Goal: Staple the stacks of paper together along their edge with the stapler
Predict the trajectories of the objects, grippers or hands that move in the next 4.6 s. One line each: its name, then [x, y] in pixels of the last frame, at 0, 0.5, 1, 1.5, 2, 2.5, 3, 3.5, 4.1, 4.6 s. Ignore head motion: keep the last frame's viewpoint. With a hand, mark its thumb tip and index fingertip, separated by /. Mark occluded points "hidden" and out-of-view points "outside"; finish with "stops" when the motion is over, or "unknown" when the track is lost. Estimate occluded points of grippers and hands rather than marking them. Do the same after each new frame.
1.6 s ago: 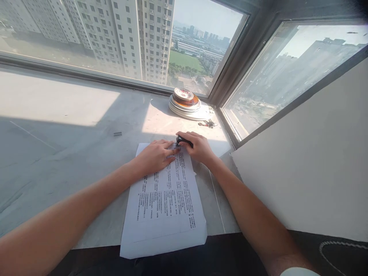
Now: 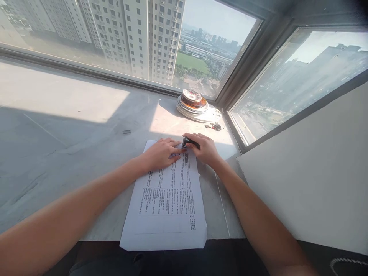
stack of printed white paper: [167, 195] [166, 197] [175, 197] [175, 196] [164, 202] stops
black stapler: [190, 143] [190, 142] [194, 142] [195, 143] [195, 145] [194, 147] [193, 146] [192, 146] [199, 145] [198, 143]
right hand: [187, 143]/[182, 138] [187, 143]/[182, 138] [191, 143]/[186, 139] [193, 143]/[189, 141] [194, 136]/[196, 146] [194, 138]/[198, 147] [192, 138]/[196, 148] [190, 138]/[196, 148] [188, 139]/[191, 148] [200, 133]/[200, 140]

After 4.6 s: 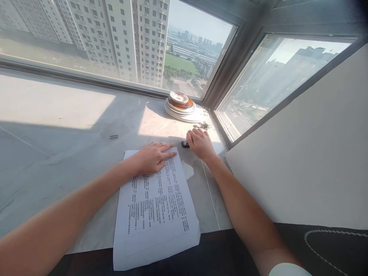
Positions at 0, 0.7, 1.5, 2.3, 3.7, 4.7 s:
stack of printed white paper: [154, 203] [161, 197] [166, 184] stops
black stapler: [187, 143] [183, 137] [160, 159] [164, 157] [169, 139] [159, 166]
left hand: [164, 160]/[177, 154] [168, 155]/[172, 149] [143, 135]/[149, 139] [152, 139]/[157, 142] [160, 131]/[163, 134] [161, 136]/[160, 130]
right hand: [188, 134]/[189, 141] [183, 139]/[185, 134] [164, 164]/[160, 156] [172, 146]/[163, 152] [173, 148]/[159, 145] [162, 175]/[158, 162]

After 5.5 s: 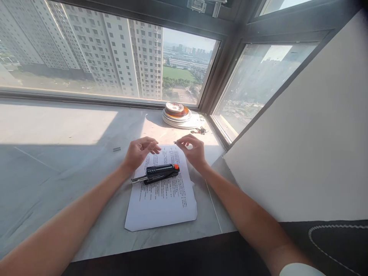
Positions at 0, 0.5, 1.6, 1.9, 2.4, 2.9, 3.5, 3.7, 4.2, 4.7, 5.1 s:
stack of printed white paper: [161, 189] [161, 189] [161, 189] [161, 189] [161, 189] [161, 189] [161, 189] [161, 189] [162, 189] [151, 196] [141, 199]
black stapler: [161, 172] [161, 172] [171, 151] [171, 151] [170, 152] [172, 151] [170, 157] [168, 156] [175, 146] [184, 141] [180, 146]
strip of metal staples: [117, 150] [119, 147] [150, 144] [154, 152] hidden hidden hidden hidden hidden hidden hidden
short strip of metal staples: [175, 143] [191, 141] hidden hidden [191, 142] [191, 142] [191, 142] [191, 142] hidden hidden hidden
left hand: [158, 144]/[158, 145] [119, 152]/[119, 150] [154, 145]/[155, 142] [158, 153]/[159, 150] [160, 155]/[159, 151] [160, 155]/[159, 153] [162, 159]/[159, 148] [161, 158]/[158, 152] [155, 155]/[158, 146] [155, 160]/[165, 149] [155, 161]/[165, 152]
right hand: [178, 143]/[177, 144] [192, 140]/[193, 140] [171, 154]/[170, 148] [171, 154]/[170, 148] [171, 155]/[169, 148] [171, 155]/[170, 148] [172, 160]/[169, 151] [170, 162]/[167, 152] [174, 149]/[175, 143] [185, 143]/[184, 138] [181, 148]/[176, 141]

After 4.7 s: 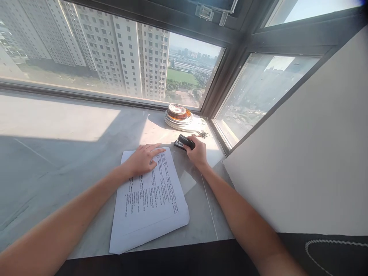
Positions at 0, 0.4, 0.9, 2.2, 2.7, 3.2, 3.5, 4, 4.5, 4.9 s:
stack of printed white paper: [148, 196] [139, 199] [132, 209] [137, 209] [139, 208] [140, 207] [141, 204] stops
black stapler: [185, 143] [181, 148] [177, 153] stops
left hand: [154, 161]/[165, 150] [154, 161]/[166, 153] [159, 160]/[165, 151] [165, 167]/[173, 167] [164, 165]/[171, 160] [163, 163]/[171, 160] [163, 162]/[171, 157] [163, 162]/[170, 160] stops
right hand: [185, 145]/[185, 140] [181, 150]/[177, 142] [177, 154]/[173, 147] [179, 155]/[174, 148] [176, 150]/[174, 149] stops

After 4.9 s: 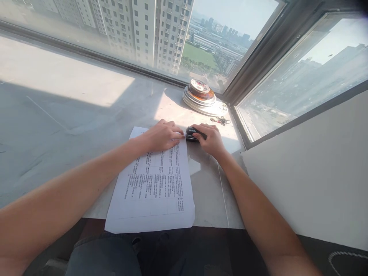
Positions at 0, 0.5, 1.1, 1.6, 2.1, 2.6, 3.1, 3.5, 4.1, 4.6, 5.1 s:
stack of printed white paper: [153, 179] [153, 179] [153, 179] [153, 180] [152, 179] [153, 180] [152, 179] [151, 181] [148, 181] [162, 187] [163, 188]
black stapler: [195, 134] [196, 135] [195, 134] [195, 134] [193, 135] [194, 133] [202, 129] [199, 132] [196, 135] stops
right hand: [194, 133]/[189, 130] [194, 133]/[189, 130] [194, 133]/[189, 131] [194, 133]/[190, 132] [194, 135]/[190, 136] [197, 132]/[192, 132] [205, 127]/[202, 127] [200, 130]/[197, 127] [198, 133]/[194, 131] [196, 135]/[192, 132] [195, 134]/[189, 131]

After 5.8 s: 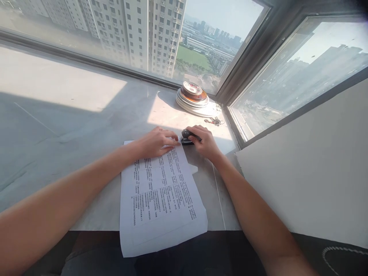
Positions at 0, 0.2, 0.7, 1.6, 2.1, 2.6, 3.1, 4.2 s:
black stapler: [189, 137] [188, 137] [188, 137] [188, 137] [186, 138] [189, 137] [191, 133] [198, 134]
left hand: [172, 147]/[181, 149] [172, 147]/[181, 149] [171, 147]/[181, 149] [172, 147]/[181, 149] [172, 146]/[181, 149] [171, 146]/[180, 149] [172, 146]/[179, 148] [171, 146]/[180, 141]
right hand: [190, 136]/[184, 134] [189, 136]/[183, 135] [189, 137]/[183, 135] [188, 137]/[182, 135] [189, 138]/[182, 139] [189, 137]/[183, 135] [196, 132]/[190, 129] unknown

